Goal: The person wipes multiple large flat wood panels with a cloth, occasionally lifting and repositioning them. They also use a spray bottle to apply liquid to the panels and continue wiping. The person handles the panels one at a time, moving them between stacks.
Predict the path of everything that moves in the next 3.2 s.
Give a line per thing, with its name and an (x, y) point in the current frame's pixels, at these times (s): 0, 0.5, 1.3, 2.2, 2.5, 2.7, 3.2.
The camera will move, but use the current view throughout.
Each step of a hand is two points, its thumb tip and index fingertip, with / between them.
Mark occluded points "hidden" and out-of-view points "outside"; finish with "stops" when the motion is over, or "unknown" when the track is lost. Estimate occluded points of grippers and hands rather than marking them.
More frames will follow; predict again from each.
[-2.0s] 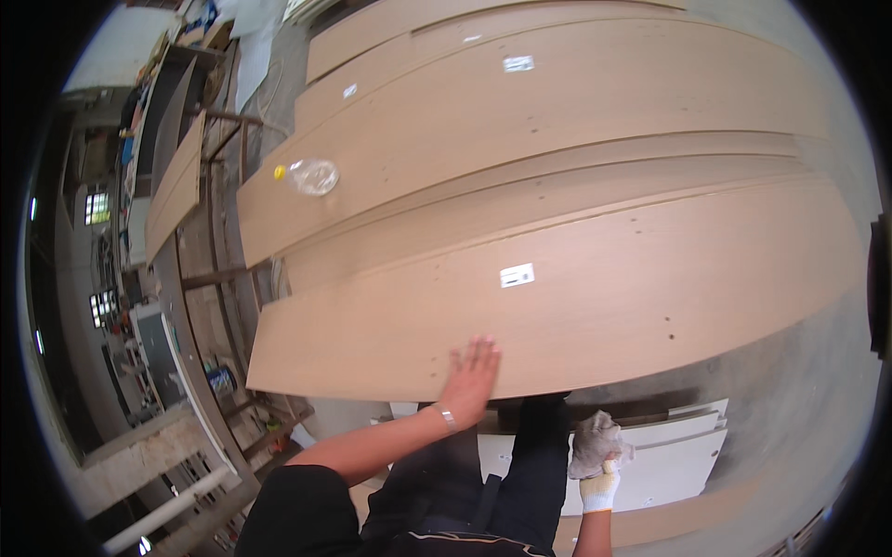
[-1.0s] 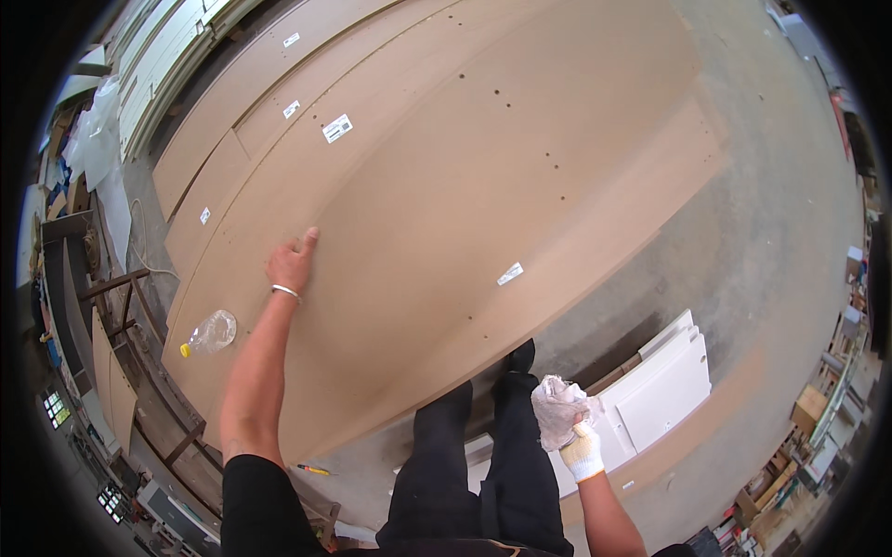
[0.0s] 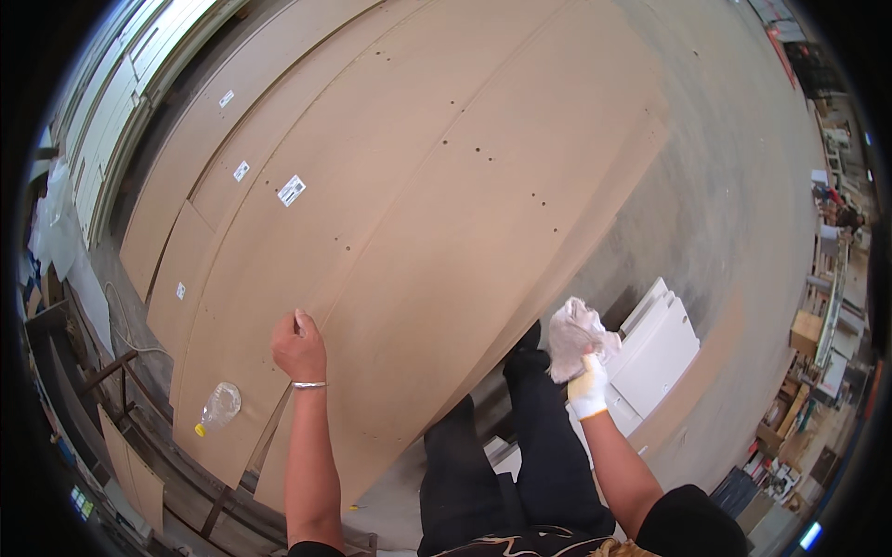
long light-brown wood panel: (439, 265) (494, 197) stops
off-white wiping cloth: (577, 336) (510, 256) (646, 62) (649, 60) outside (558, 6) (562, 12)
left hand: (303, 317)/(300, 317) (454, 193)/(446, 160) (523, 134)/(508, 95) (525, 141)/(512, 101) (531, 143)/(512, 107) (533, 145)/(514, 107) (546, 125)/(530, 92)
right hand: (589, 346)/(587, 331) (508, 287)/(505, 253) (639, 61)/(648, 61) (635, 52)/(638, 50) (573, 2)/outside (563, 9)/outside (552, 33)/(549, 15)

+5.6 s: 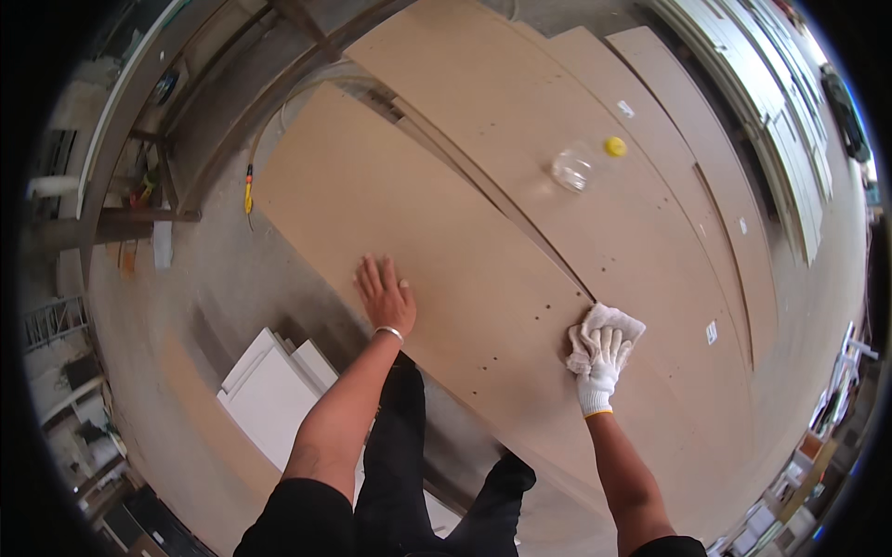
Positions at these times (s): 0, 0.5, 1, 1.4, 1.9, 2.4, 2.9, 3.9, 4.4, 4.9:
off-white wiping cloth: (604, 336) (375, 116) (295, 138) (317, 90) (251, 204) (266, 214) (519, 437) (618, 497) (544, 435) (625, 398)
left hand: (421, 294)/(403, 264) (434, 289)/(413, 259) (444, 292)/(426, 263) (448, 294)/(430, 263) (445, 291)/(432, 266) (452, 413)/(463, 393) (341, 345)/(335, 320) (459, 295)/(449, 263) (533, 303)/(536, 276) (554, 362)/(557, 319)
right hand: (583, 354)/(587, 327) (382, 142)/(378, 124) (314, 140)/(310, 137) (316, 106)/(317, 94) (277, 213)/(269, 203) (289, 236)/(283, 216) (522, 450)/(511, 437) (603, 496)/(619, 492) (504, 436)/(522, 420) (611, 396)/(630, 391)

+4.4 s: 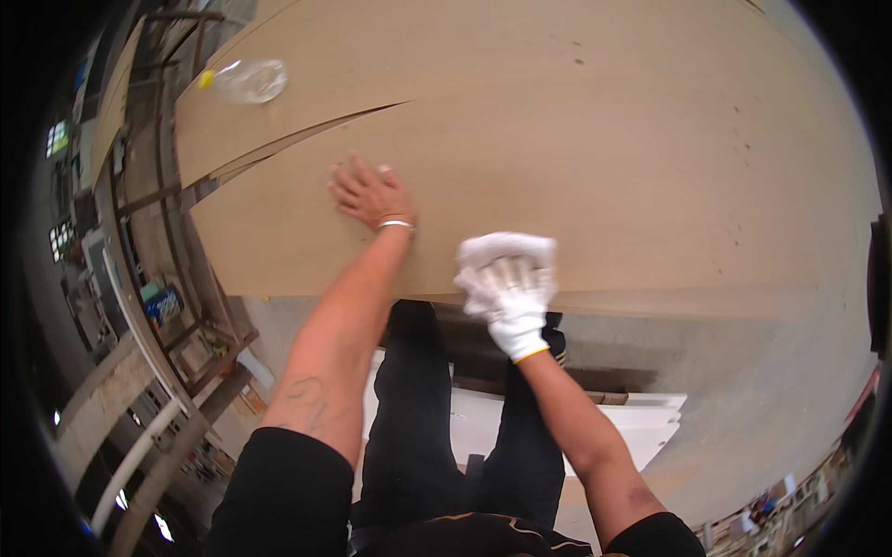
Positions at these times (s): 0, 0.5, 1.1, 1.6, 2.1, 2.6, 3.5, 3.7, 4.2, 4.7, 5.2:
off-white wiping cloth: (505, 269) (610, 154) (232, 198) (248, 201) (208, 192) (226, 132) stops
left hand: (381, 167)/(348, 153) (438, 190)/(400, 157) (277, 285)/(269, 255) (272, 287)/(254, 272) (260, 306)/(252, 279) (226, 254)/(224, 239) (210, 208)/(218, 198) (209, 208)/(217, 199) (210, 207)/(217, 199) (216, 208)/(223, 201) (214, 213)/(222, 203)
right hand: (488, 297)/(486, 268) (555, 160)/(576, 133) (233, 217)/(224, 208) (241, 226)/(231, 210) (200, 197)/(205, 198) (203, 180)/(203, 165) (210, 200)/(212, 199) stops

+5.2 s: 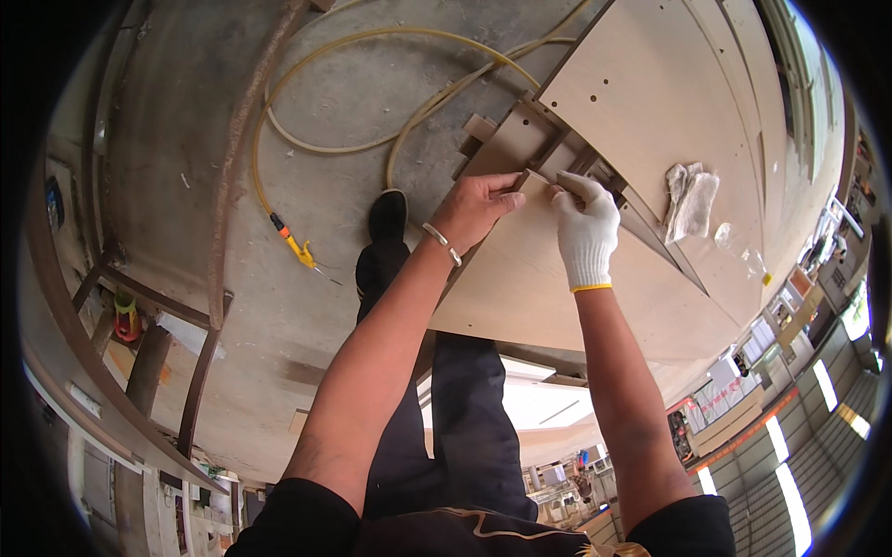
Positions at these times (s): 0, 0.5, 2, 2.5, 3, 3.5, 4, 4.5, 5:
long light-brown wood panel: (627, 306) (627, 306) (631, 303) (639, 306) (659, 322) (664, 369) (673, 353) (652, 346) (645, 370)
left hand: (523, 197)/(527, 178) (521, 195)/(524, 180) (476, 144)/(478, 113) (625, 249)/(638, 215) (664, 320)/(680, 313) (605, 385)/(616, 381) (611, 375)/(609, 360) (633, 355)/(626, 348) (650, 426)/(644, 420)
right hand: (554, 190)/(554, 174) (542, 177)/(538, 172) (522, 345)/(525, 332) (586, 342)/(584, 330) (599, 345)/(596, 332) (678, 377)/(658, 364) (687, 366)/(680, 363) (674, 356)/(674, 354) (684, 397)/(682, 393)

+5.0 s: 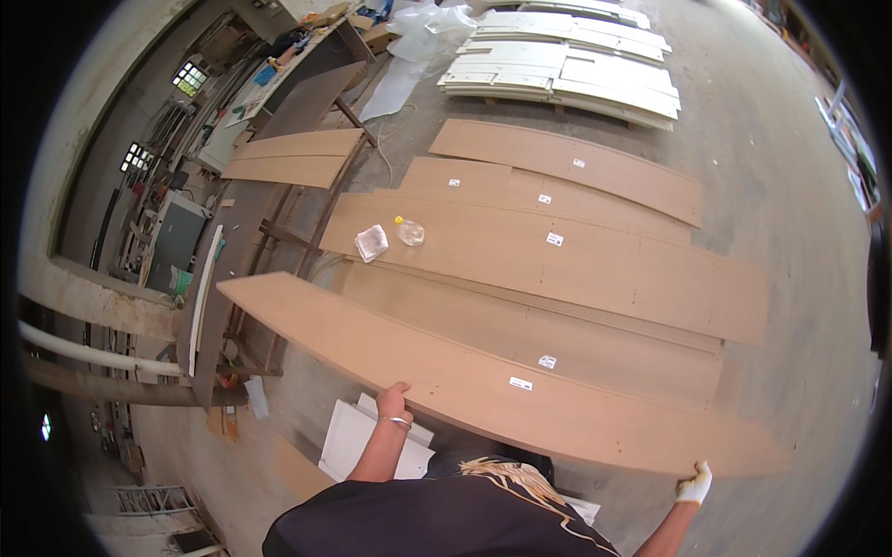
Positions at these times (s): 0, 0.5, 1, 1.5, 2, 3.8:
long light-brown wood panel: (502, 397) (556, 401) (565, 454) (509, 449) (441, 459) (315, 427)
left hand: (406, 381)/(403, 378) (484, 365)/(482, 359) (643, 418)/(644, 408) (656, 459)/(658, 456) (590, 513)/(590, 511) (551, 413)/(559, 408)
right hand: (702, 460)/(697, 459) outside outside (312, 447)/(311, 450) (294, 392)/(291, 393) (347, 341)/(344, 338)

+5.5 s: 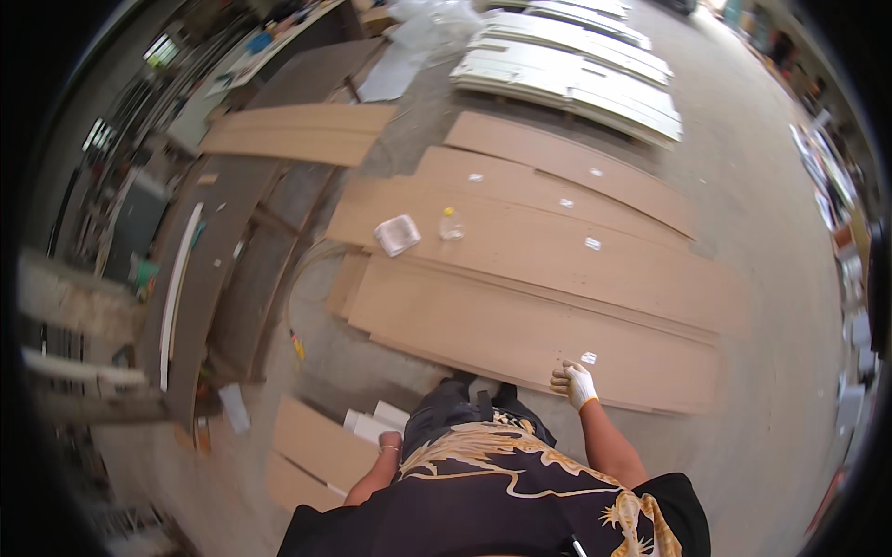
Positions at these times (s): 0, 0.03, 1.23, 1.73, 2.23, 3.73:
yellow air blow gun with hose: (297, 347) (297, 347) (297, 347) (298, 343) (308, 343) (518, 349)
left hand: (397, 438)/(394, 439) (400, 445)/(396, 446) (318, 396)/(320, 398) (309, 359)/(304, 352) (321, 360)/(327, 362) (403, 345)/(404, 336)
right hand: (565, 370)/(564, 362) (564, 372)/(562, 365) (386, 353)/(393, 354) (399, 393)/(410, 404) (352, 393)/(357, 374) (517, 336)/(516, 336)

